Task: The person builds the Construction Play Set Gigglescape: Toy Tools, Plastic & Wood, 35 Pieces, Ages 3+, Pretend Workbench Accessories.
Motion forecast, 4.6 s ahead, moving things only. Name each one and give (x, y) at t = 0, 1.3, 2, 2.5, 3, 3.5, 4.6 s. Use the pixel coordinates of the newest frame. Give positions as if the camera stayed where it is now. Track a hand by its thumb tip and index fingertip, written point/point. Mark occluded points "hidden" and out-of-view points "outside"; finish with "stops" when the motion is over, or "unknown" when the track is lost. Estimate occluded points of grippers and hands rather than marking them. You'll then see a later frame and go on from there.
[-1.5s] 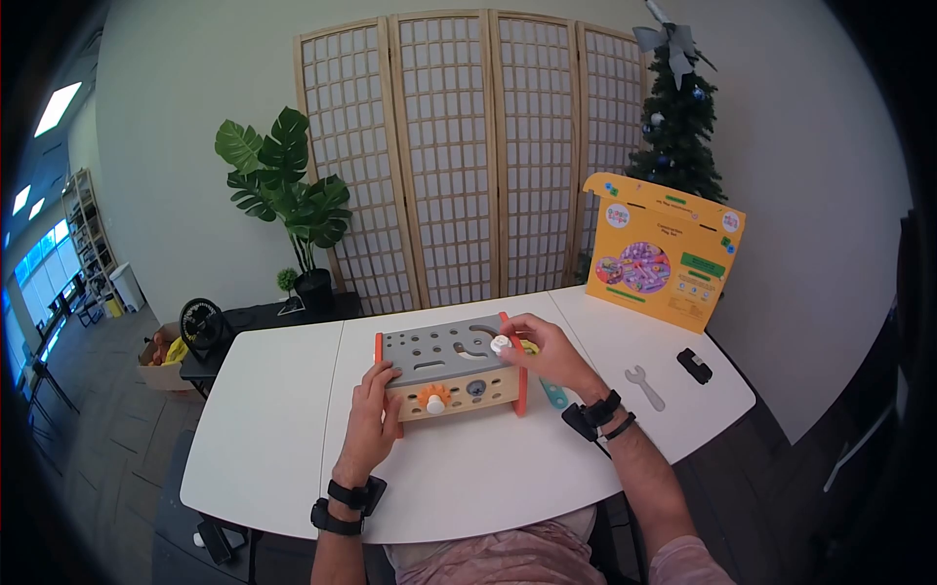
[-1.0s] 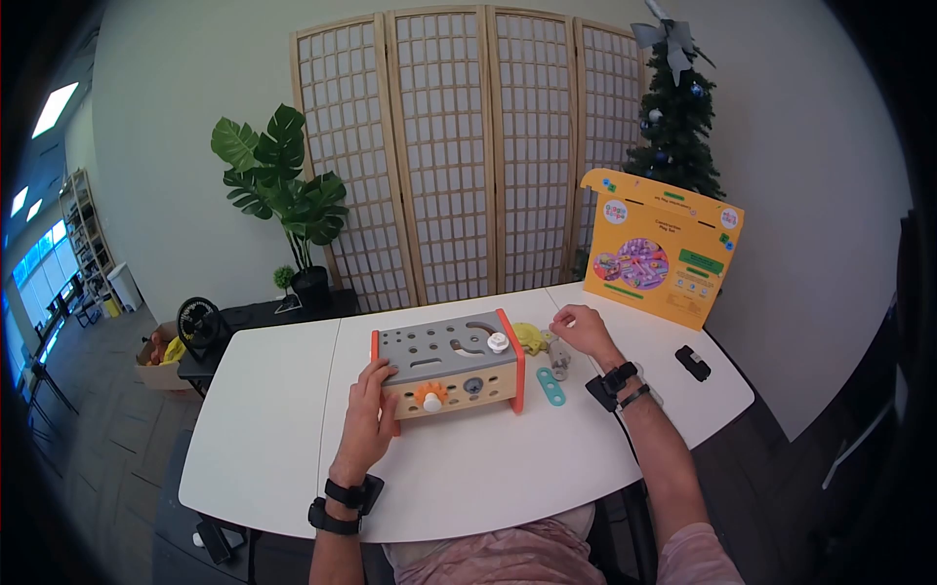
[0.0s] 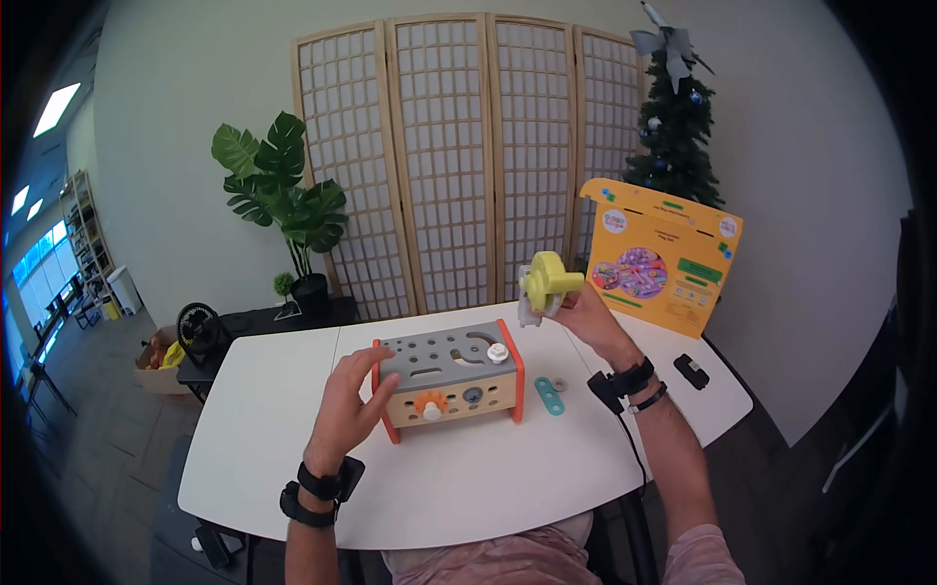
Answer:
toy workbench with gray top and orange sides: (447, 376) (448, 376) (448, 376) (451, 350) stops
yellow toy circular saw: (546, 285) (381, 325) (382, 328) (392, 309) (391, 304) (394, 307) (413, 309)
left hand: (393, 377)/(389, 349) (381, 345)/(385, 327) (388, 345)/(389, 329) (393, 335)/(387, 325) (384, 333)/(381, 321) (387, 340)/(383, 328) (395, 344)/(382, 330)
right hand: (536, 305)/(529, 285) (502, 377)/(512, 334) (512, 370)/(515, 330) (504, 324)/(500, 314) (502, 318)/(499, 305) (502, 313)/(497, 304) (538, 381)/(552, 373)

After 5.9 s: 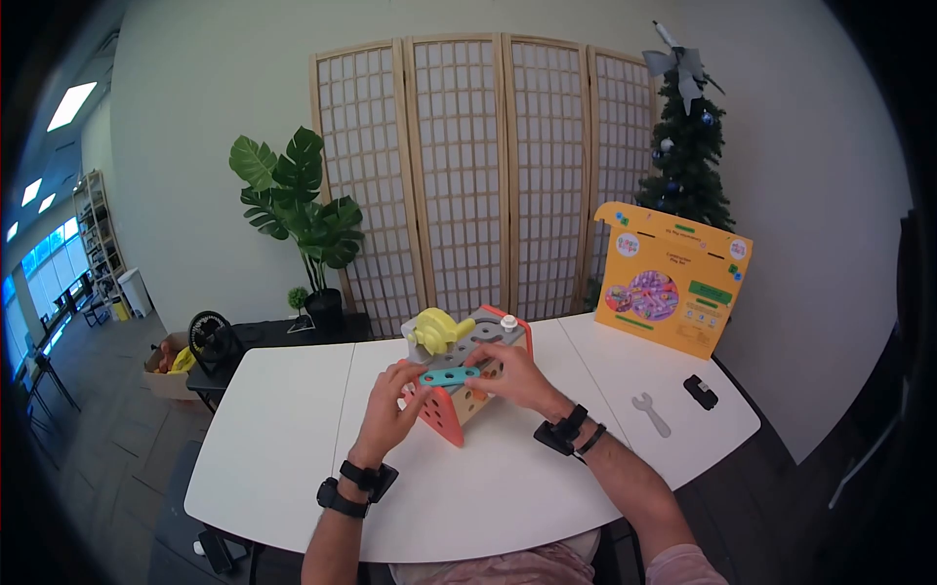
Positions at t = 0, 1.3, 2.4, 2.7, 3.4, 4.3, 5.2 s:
small gray toy nut: hidden (572, 405) hidden hidden (490, 423) hidden (487, 419)
left hand: (429, 389)/(424, 364) (420, 416)/(416, 400) (423, 453)/(416, 451) (394, 446)/(387, 446) (459, 417)/(431, 429) (468, 419)/(448, 430) (450, 440)/(425, 450)
right hand: (468, 381)/(471, 365) (583, 387)/(578, 381) (484, 429)/(470, 412) (459, 413)/(452, 404) (504, 417)/(507, 422) (495, 428)/(476, 420) (571, 405)/(556, 385)

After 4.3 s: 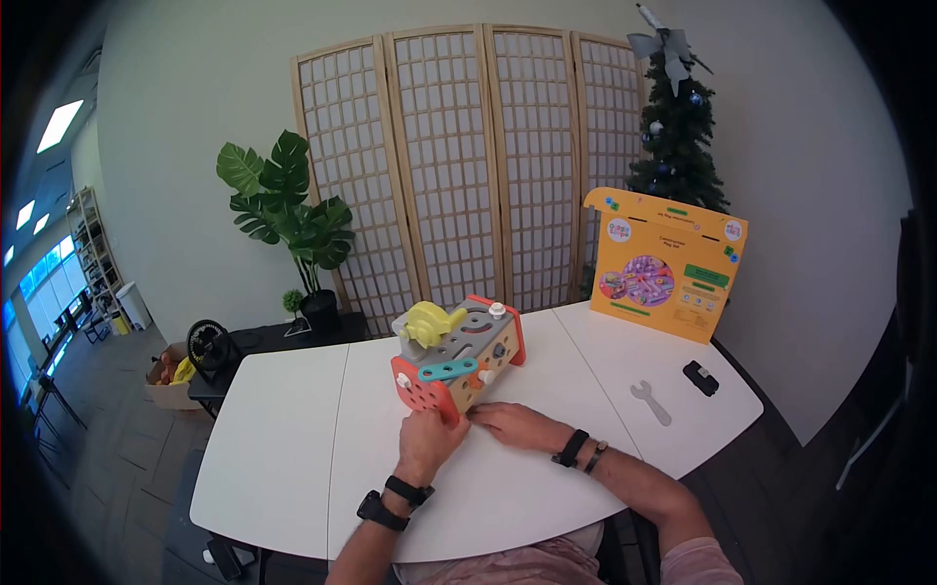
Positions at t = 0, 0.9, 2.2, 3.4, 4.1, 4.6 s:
gray toy wrench: (650, 402) (650, 402) (500, 388) stops
left hand: (463, 415)/(443, 427) (445, 437)/(421, 448) unknown
right hand: (491, 423)/(472, 415) (567, 396)/(551, 377) (524, 391)/(517, 385) (536, 354)/(531, 328) (527, 358)/(515, 338) (545, 346)/(531, 324)

